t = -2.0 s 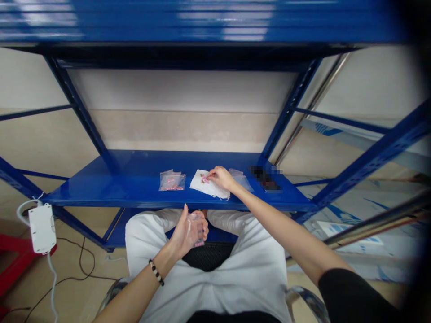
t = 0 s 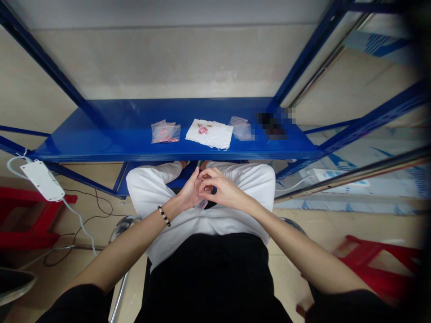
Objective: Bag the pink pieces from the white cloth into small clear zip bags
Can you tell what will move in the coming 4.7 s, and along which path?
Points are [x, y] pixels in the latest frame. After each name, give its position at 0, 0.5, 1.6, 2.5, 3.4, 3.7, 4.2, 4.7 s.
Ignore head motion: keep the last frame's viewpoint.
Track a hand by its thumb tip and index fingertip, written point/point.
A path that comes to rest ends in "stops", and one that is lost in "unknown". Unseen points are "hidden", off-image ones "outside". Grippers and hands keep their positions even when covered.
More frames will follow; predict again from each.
small clear zip bag: [201, 200] [202, 197] [204, 187] [206, 184] [210, 179] [210, 181] [206, 175] [199, 170]
left hand: [199, 166]/[212, 177] [198, 165]/[212, 177] [199, 165]/[219, 177] [201, 166]/[223, 183] [213, 191]/[221, 182] [215, 193]/[221, 183] [213, 186]/[215, 176] [205, 181]/[208, 169]
right hand: [201, 194]/[201, 194] [202, 195]/[202, 194] [209, 174]/[208, 176] [210, 171]/[211, 175] [213, 168]/[212, 172] [212, 169]/[212, 173] [213, 168]/[213, 156] [206, 181]/[205, 163]

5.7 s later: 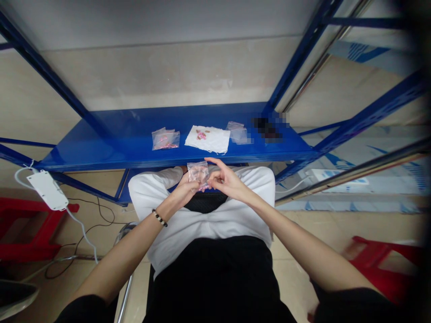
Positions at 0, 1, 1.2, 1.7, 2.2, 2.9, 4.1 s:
small clear zip bag: [198, 175] [199, 167] [199, 168] [199, 168] [196, 180] [191, 182] [205, 190]
left hand: [202, 187]/[205, 169] [206, 181]/[204, 168] [207, 180]/[205, 169] [206, 178]/[205, 168] [201, 171]/[205, 167] [191, 162]/[195, 170] [215, 187]/[213, 190]
right hand: [209, 183]/[205, 159] [211, 175]/[210, 156] [211, 175]/[210, 156] [210, 175]/[210, 157] [206, 184]/[207, 157] [209, 129]/[207, 129] [204, 182]/[201, 185]

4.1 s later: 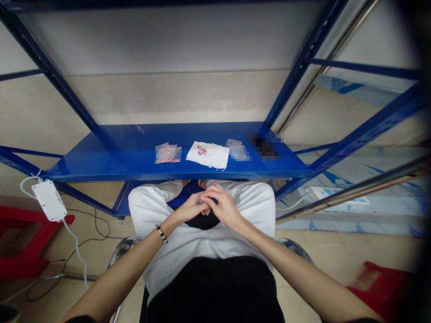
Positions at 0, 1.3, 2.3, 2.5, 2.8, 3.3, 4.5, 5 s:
left hand: [215, 202]/[212, 205] [201, 184]/[202, 191] [203, 188]/[205, 194] [204, 189]/[205, 195] [205, 192]/[207, 201] [203, 188]/[202, 196] [206, 191]/[206, 197] [198, 183]/[201, 192]
right hand: [203, 197]/[200, 200] [208, 190]/[210, 195] [207, 192]/[207, 199] [206, 193]/[206, 200] [207, 193]/[207, 199] [209, 190]/[210, 197] [206, 193]/[207, 197] [210, 187]/[209, 194]

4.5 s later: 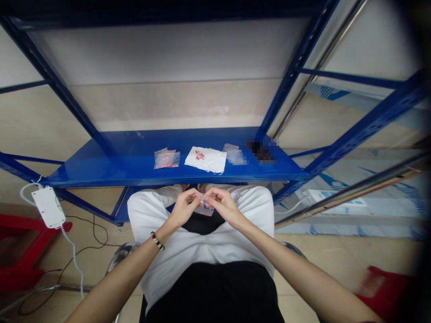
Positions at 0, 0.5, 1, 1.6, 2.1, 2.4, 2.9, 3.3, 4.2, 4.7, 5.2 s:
small clear zip bag: [205, 206] [204, 201] [205, 192] [164, 154] [166, 157] stops
small clear zip bag: hidden hidden hidden [233, 152] [233, 152] [233, 153] [235, 146] [200, 201] [203, 209] [203, 212] [196, 200]
left hand: [203, 195]/[203, 201] [195, 188]/[198, 196] [203, 193]/[204, 198] [163, 154]/[163, 152] [167, 166]/[174, 164] [190, 197]/[198, 201] [192, 193]/[199, 196] [192, 183]/[210, 196] [211, 216]/[215, 206] [208, 216]/[216, 206] [210, 203]/[204, 202]
right hand: [203, 197]/[205, 201] [207, 191]/[206, 198] [213, 185]/[211, 190] [218, 181]/[218, 175] [234, 146]/[234, 139] [229, 145]/[232, 145] [240, 138]/[240, 140] [213, 186]/[213, 190] [205, 204]/[201, 212] [201, 213]/[201, 221] [223, 183]/[214, 193]

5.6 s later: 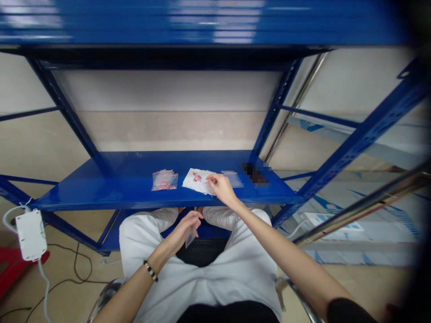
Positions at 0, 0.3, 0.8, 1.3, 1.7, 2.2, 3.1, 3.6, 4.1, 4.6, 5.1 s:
small clear zip bag: [191, 234] [187, 230] [183, 230] [184, 218] [191, 224] [194, 226] [179, 222] [182, 221] [191, 239] [196, 249] [194, 251]
small pink piece: hidden hidden [201, 177] [203, 180] [196, 224] hidden hidden hidden hidden hidden hidden
small pink piece: hidden hidden hidden hidden hidden hidden hidden [199, 178] [199, 214] [198, 232] hidden
left hand: [198, 217]/[203, 219] [191, 210]/[198, 214] [195, 212]/[193, 215] [198, 217]/[192, 216] [200, 226]/[197, 224] [203, 226]/[202, 223] [181, 204]/[183, 205] [182, 204]/[187, 206] [201, 221]/[204, 223] [208, 236]/[210, 243] [209, 242]/[211, 247]
right hand: [209, 181]/[206, 180] [204, 175]/[201, 175] [199, 179]/[202, 181] [200, 179]/[201, 181] [197, 223]/[197, 223] [199, 221]/[196, 222] [201, 179]/[199, 181] [202, 179]/[202, 179] [200, 213]/[202, 211] [198, 231]/[200, 232] [198, 232]/[199, 238]

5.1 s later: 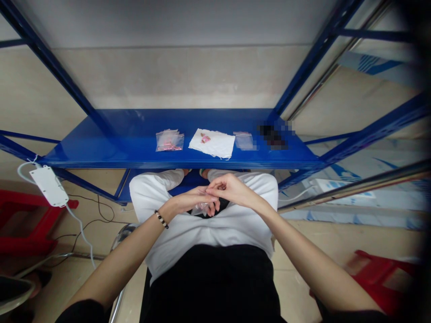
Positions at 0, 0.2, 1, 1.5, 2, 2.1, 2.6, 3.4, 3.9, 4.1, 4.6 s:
small clear zip bag: [201, 206] [202, 206] [209, 197] [213, 191] [210, 198] [209, 198] [204, 201] [194, 186] [194, 188] stops
small pink piece: hidden hidden hidden hidden hidden hidden hidden hidden [209, 134] [199, 151] [192, 174]
left hand: [218, 200]/[219, 204] [217, 198]/[220, 201] [218, 215]/[224, 205] [220, 210]/[228, 197] [215, 197]/[222, 196] [217, 200]/[221, 199] [214, 189]/[215, 188] [196, 168]/[200, 167] [202, 174]/[203, 173] [205, 178]/[205, 175] [206, 180]/[206, 182]
right hand: [207, 191]/[208, 196] [206, 193]/[211, 200] [213, 197]/[217, 199] [214, 182]/[214, 188] [208, 186]/[208, 193] [206, 186]/[206, 194] [207, 171]/[204, 171] [210, 138]/[209, 138] [211, 135]/[209, 136] [202, 151]/[201, 151] [195, 175]/[194, 176]

